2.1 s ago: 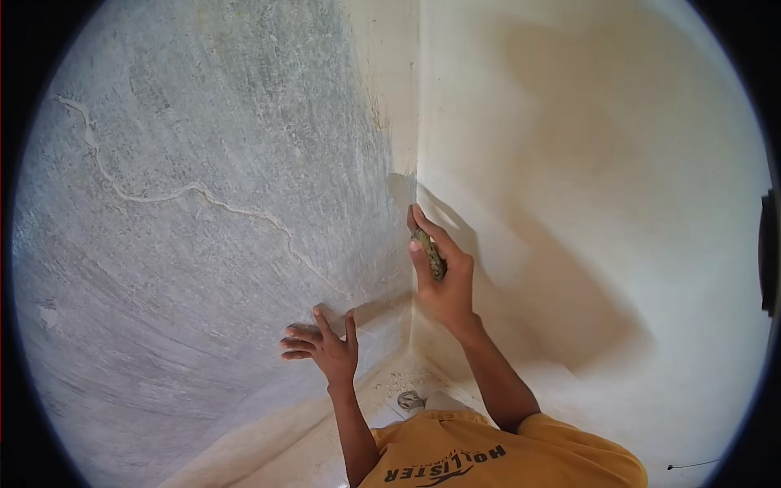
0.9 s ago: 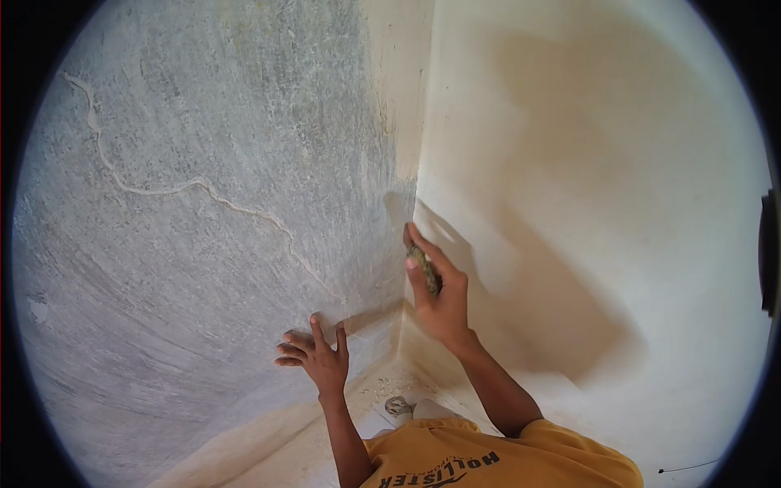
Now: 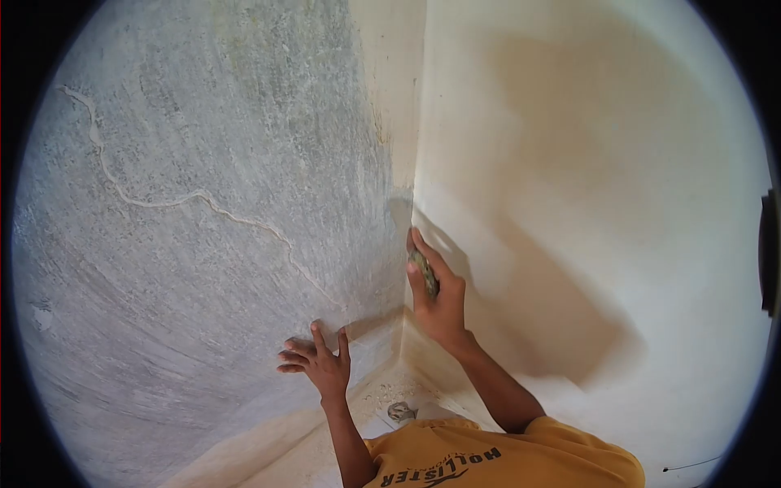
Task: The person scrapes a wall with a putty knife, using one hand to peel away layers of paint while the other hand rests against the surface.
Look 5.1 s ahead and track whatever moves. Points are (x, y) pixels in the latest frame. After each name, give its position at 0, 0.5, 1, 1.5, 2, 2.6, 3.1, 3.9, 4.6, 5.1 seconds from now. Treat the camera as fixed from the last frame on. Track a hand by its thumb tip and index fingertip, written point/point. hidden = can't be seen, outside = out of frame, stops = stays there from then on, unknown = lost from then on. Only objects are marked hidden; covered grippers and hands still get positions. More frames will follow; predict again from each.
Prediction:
putty knife with green handle: (416, 254) (424, 243) (419, 249) (417, 252) (425, 243) (427, 235) (429, 242) (428, 240) stops
right hand: (413, 262)/(421, 228) (419, 255)/(425, 221) (414, 262)/(420, 227) (413, 265)/(418, 230) (420, 255)/(425, 220) (423, 245)/(430, 212) (425, 252)/(429, 222) stops

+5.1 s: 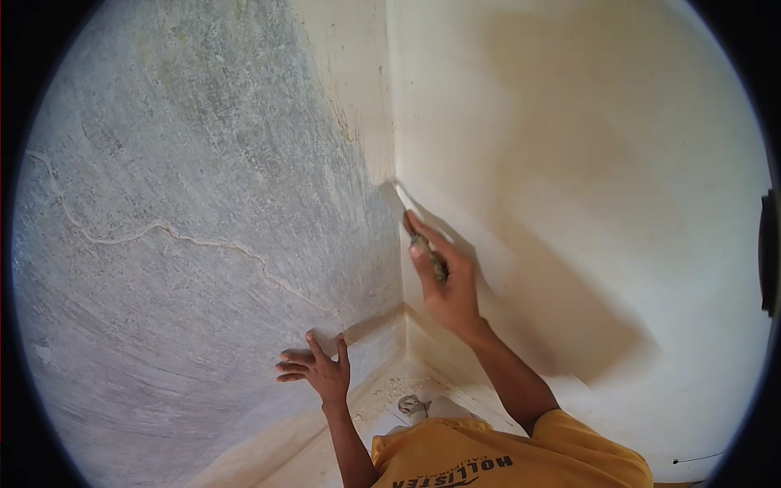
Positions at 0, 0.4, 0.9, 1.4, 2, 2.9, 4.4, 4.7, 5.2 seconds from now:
putty knife with green handle: (416, 237) (416, 242) (417, 237) (397, 344) (365, 415) outside (234, 468) (235, 466) (227, 472)
right hand: (412, 251)/(414, 219) (412, 254)/(414, 223) (414, 247)/(414, 218) (406, 359)/(405, 326) (409, 407)/(395, 389) (346, 472)/(331, 468) (288, 434)/(281, 429) (294, 430)/(286, 425) (283, 426)/(281, 409)

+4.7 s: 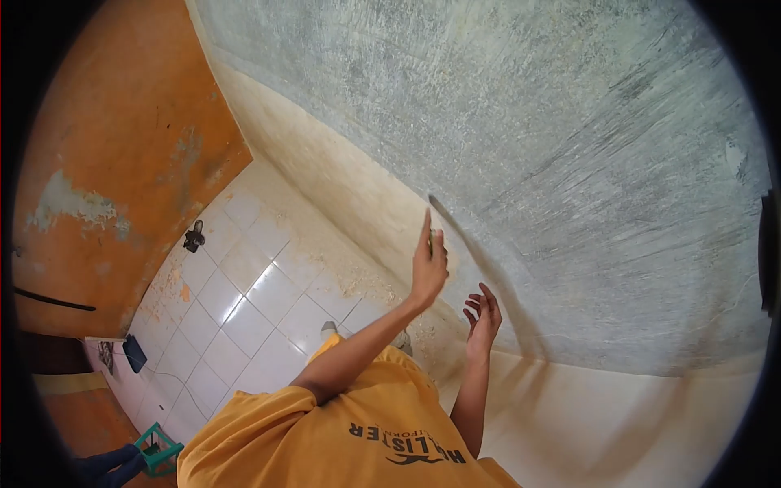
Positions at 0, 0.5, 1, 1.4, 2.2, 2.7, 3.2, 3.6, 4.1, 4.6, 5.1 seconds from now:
putty knife with green handle: (432, 229) (408, 212) (409, 215) (413, 215) (421, 223) (432, 233) (414, 221) (420, 226) (399, 232) (315, 331) (270, 266)
left hand: (442, 232)/(428, 213) (419, 214)/(408, 202) (419, 215)/(409, 200) (424, 215)/(412, 201) (432, 224)/(422, 210) (442, 234)/(432, 214) (420, 225)/(411, 209) (430, 229)/(419, 210) (390, 226)/(395, 220) (299, 315)/(305, 303) (246, 261)/(253, 247)
right hand: (484, 297)/(482, 285) (500, 294)/(503, 283) (508, 291)/(509, 283) (510, 298)/(508, 284) (508, 300)/(508, 285) (502, 295)/(507, 284) (507, 296)/(509, 284) (504, 299)/(503, 283) (455, 294)/(444, 283) (324, 327)/(326, 332) (268, 266)/(265, 264)

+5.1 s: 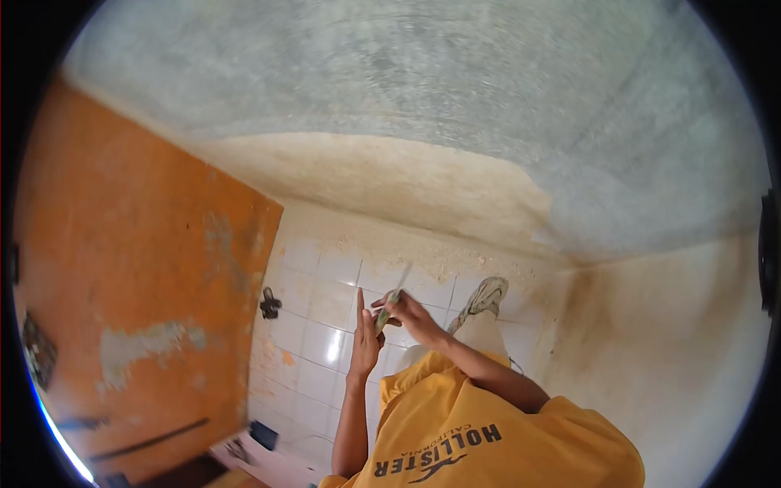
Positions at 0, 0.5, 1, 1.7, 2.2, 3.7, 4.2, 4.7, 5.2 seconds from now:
putty knife with green handle: (392, 300) (506, 241) (477, 206) (446, 168) (451, 168) (468, 175) (471, 175) (462, 170) (470, 171)
left hand: (366, 310)/(361, 291) (378, 263)/(385, 250) (315, 219)/(328, 215) (318, 153)/(329, 135) (397, 134)/(385, 94) unknown
right hand: (391, 301)/(384, 301) (512, 232)/(499, 232) (479, 203)/(473, 200) (451, 169)/(443, 169) (447, 170)/(440, 168) (465, 176)/(462, 171) (469, 175)/(464, 173) (458, 169)/(451, 171) (463, 172)/(456, 174)

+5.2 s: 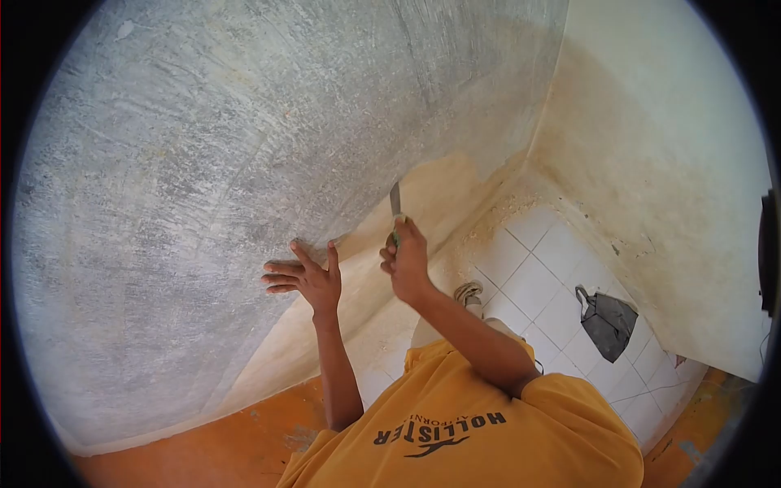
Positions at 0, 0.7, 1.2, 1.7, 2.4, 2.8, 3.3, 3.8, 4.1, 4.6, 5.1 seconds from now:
putty knife with green handle: (398, 217) (400, 216) (418, 212) (401, 214) (390, 224) (403, 213) (403, 215) (385, 231) (393, 224) (425, 196) (395, 224)
right hand: (394, 224)/(393, 231) (402, 216)/(406, 227) (427, 212)/(427, 217) (398, 222)/(394, 209) (392, 227)/(391, 214) (398, 216)/(399, 202) (399, 218)/(399, 201) (389, 232)/(393, 212) (392, 226)/(396, 207) (416, 206)/(420, 190) (390, 230)/(394, 211)

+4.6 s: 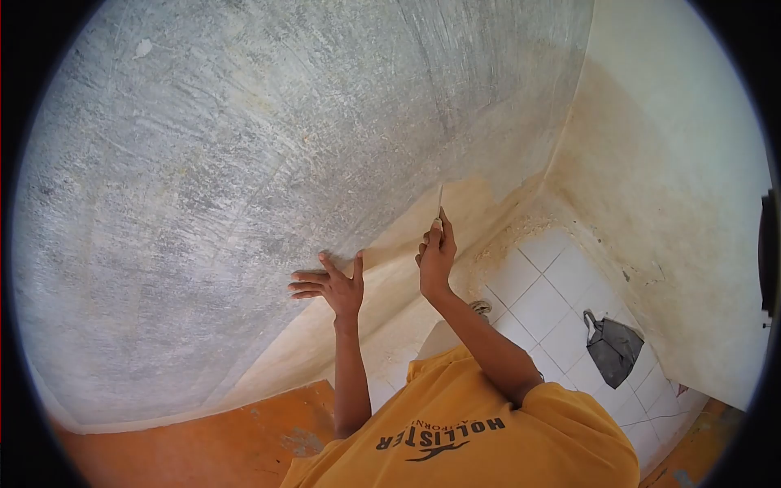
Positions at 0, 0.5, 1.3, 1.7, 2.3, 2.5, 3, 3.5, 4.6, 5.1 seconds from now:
putty knife with green handle: (438, 220) (407, 245) (444, 210) (423, 237) (462, 204) (483, 191) stops
left hand: (362, 257)/(317, 254) (362, 258)/(319, 255) (360, 273)/(322, 258) (360, 264)/(325, 256) (365, 261)/(322, 256) (367, 255)/(323, 257) stops
right hand: (429, 229)/(433, 212) (402, 250)/(407, 232) (442, 217)/(443, 201) (419, 244)/(420, 226) (462, 206)/(454, 200) (483, 191)/(476, 192) (487, 189)/(482, 194) (485, 189)/(483, 196) stops

